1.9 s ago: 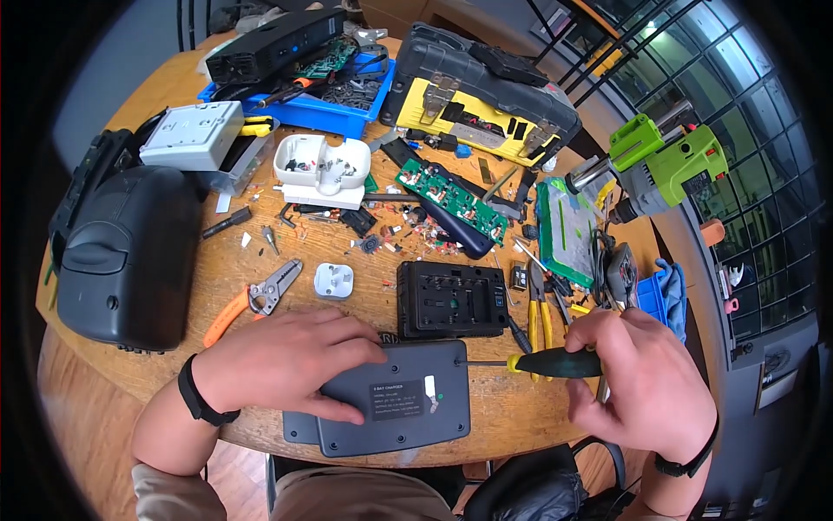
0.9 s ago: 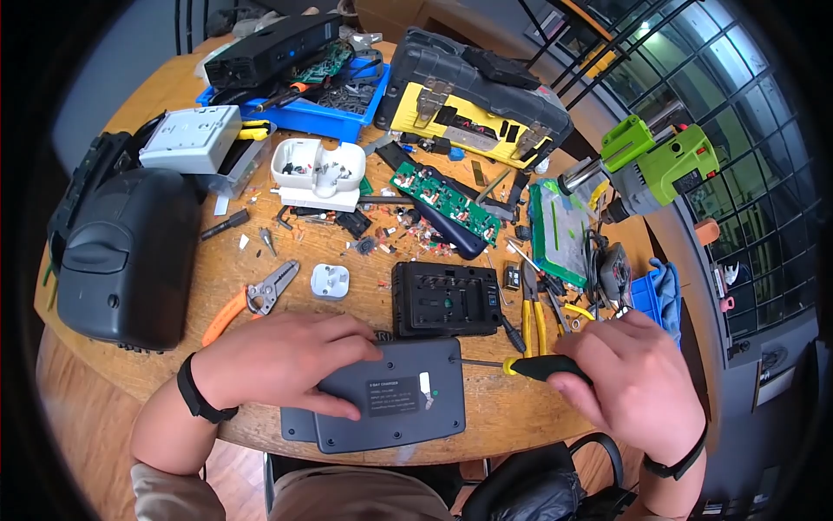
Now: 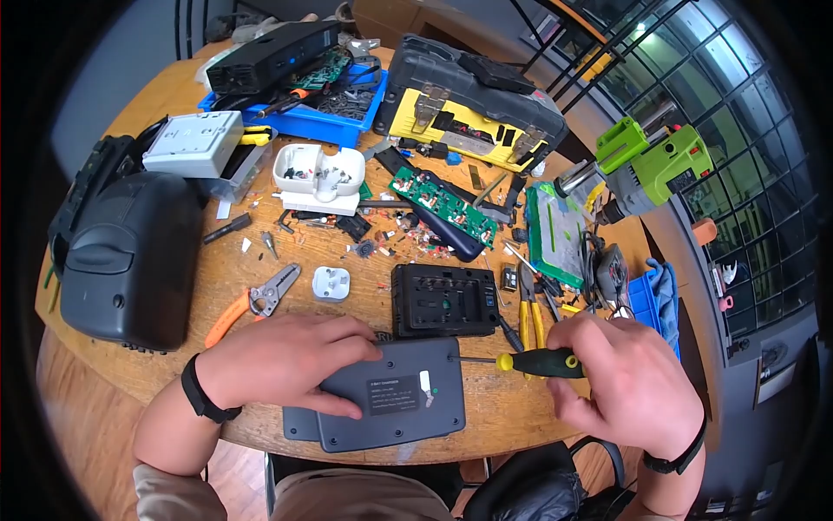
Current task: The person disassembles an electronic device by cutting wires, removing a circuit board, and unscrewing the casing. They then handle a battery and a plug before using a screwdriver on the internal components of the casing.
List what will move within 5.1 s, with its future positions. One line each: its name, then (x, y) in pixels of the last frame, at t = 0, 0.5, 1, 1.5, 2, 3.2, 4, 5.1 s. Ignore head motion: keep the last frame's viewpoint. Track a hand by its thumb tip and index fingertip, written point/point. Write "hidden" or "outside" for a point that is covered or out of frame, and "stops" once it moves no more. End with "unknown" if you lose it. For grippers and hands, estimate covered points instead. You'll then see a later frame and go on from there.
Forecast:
green and yellow screwdriver: (522, 362) (524, 363) (555, 323) (520, 307) (505, 309) (498, 309) (499, 314) (491, 320)
right hand: (542, 389)/(568, 348) (544, 377)/(580, 358) (578, 335)/(591, 314) (558, 312)/(549, 300) (533, 318)/(533, 305) (515, 333)/(527, 310) (508, 339)/(522, 312) (501, 340)/(505, 310)

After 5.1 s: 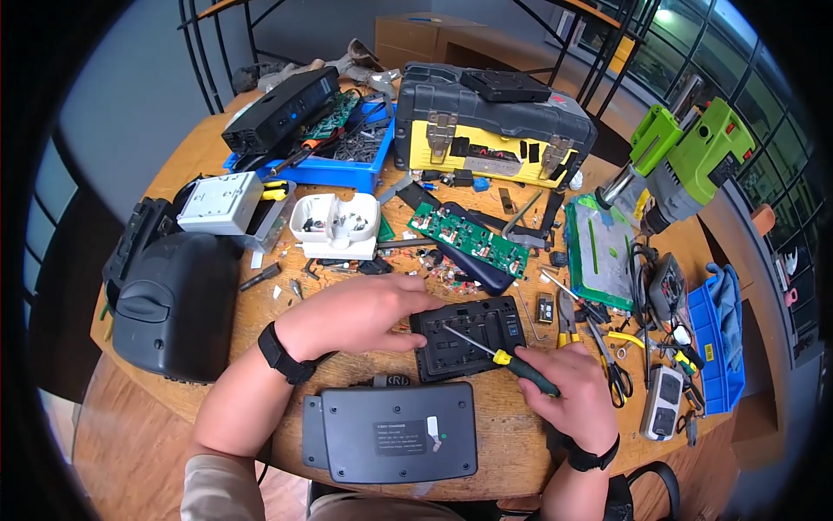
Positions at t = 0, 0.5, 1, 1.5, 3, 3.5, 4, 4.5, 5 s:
green and yellow screwdriver: (508, 362) (506, 360) (508, 358) (508, 359) (586, 330) (570, 336) (571, 334) (588, 371) (527, 425)
left hand: (418, 347)/(443, 304) (419, 347)/(440, 305) (420, 351)/(437, 305) (428, 354)/(449, 305) (427, 362)/(445, 323) (426, 420)/(451, 406) (425, 429)/(450, 409) (392, 488)/(438, 424) (389, 489)/(430, 427)
right hand: (520, 383)/(522, 352) (519, 381)/(518, 352) (519, 379)/(523, 351) (523, 382)/(528, 354) (606, 351)/(607, 335) (598, 347)/(597, 336) (597, 345)/(598, 334) (629, 377)/(635, 355) (554, 445)/(585, 413)

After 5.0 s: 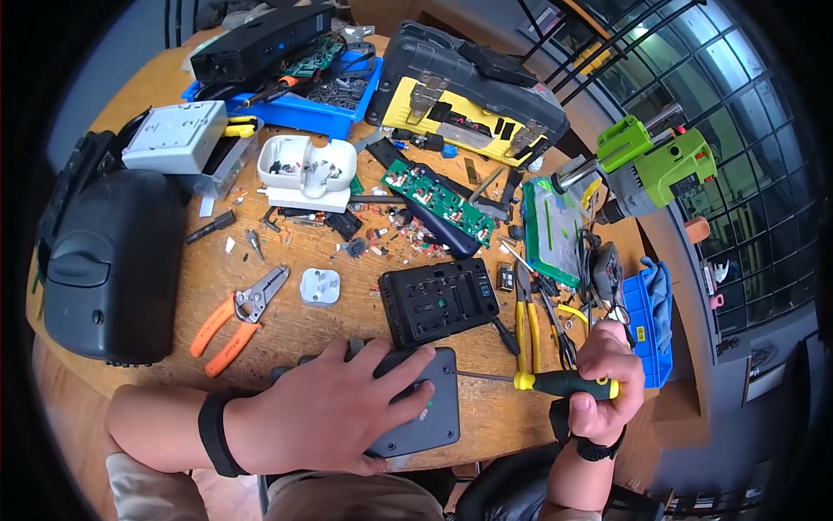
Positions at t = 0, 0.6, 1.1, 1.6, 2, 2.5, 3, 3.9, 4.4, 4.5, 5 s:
green and yellow screwdriver: (536, 382) (529, 380) (523, 376) (524, 379) (517, 386) (513, 382) (516, 376) (535, 396) (501, 331) stops
right hand: (566, 397)/(587, 368) (558, 393)/(579, 366) (558, 403)/(549, 372) (579, 408)/(562, 373) (547, 406)/(574, 383) (550, 413)/(560, 383) (547, 404)/(559, 367) (553, 412)/(547, 383) (516, 353)/(518, 330) (514, 353)/(517, 330) (509, 356)/(514, 332)

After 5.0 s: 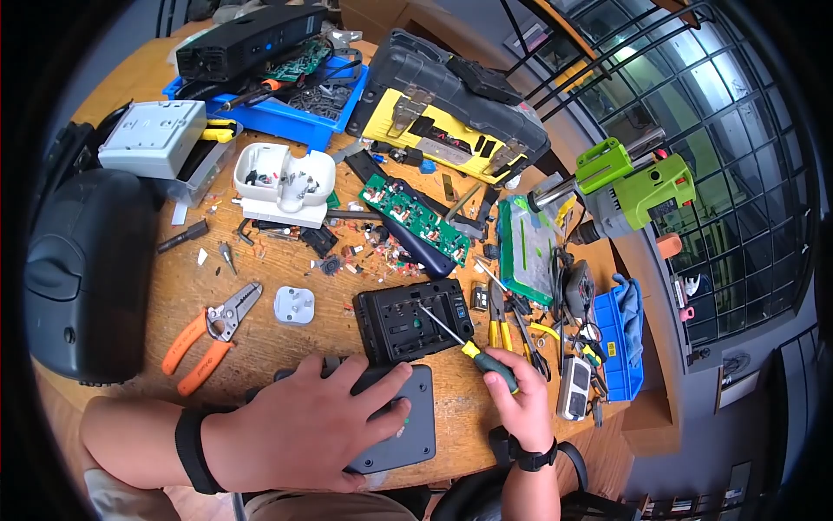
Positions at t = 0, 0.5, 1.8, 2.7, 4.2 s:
green and yellow screwdriver: (472, 352) (465, 355) (459, 359) (455, 371) (504, 413)
right hand: (484, 377)/(489, 353) (475, 385)/(483, 359) (468, 391)/(477, 364) (469, 398)/(475, 374) (542, 435)/(541, 407)

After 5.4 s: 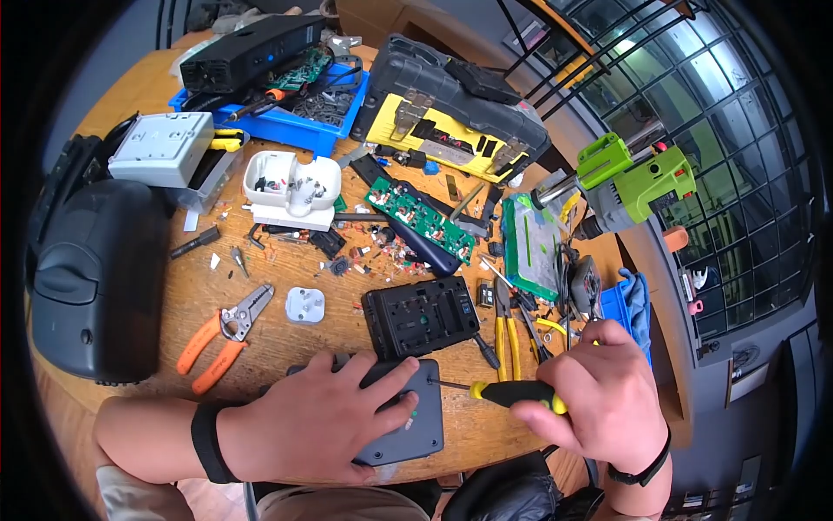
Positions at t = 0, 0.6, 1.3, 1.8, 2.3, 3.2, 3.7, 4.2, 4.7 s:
right hand: (525, 408)/(541, 378) (530, 402)/(544, 374) (523, 419)/(546, 393) (521, 425)/(548, 394) (522, 420)/(548, 385) (532, 416)/(556, 383) (529, 416)/(554, 388) stops

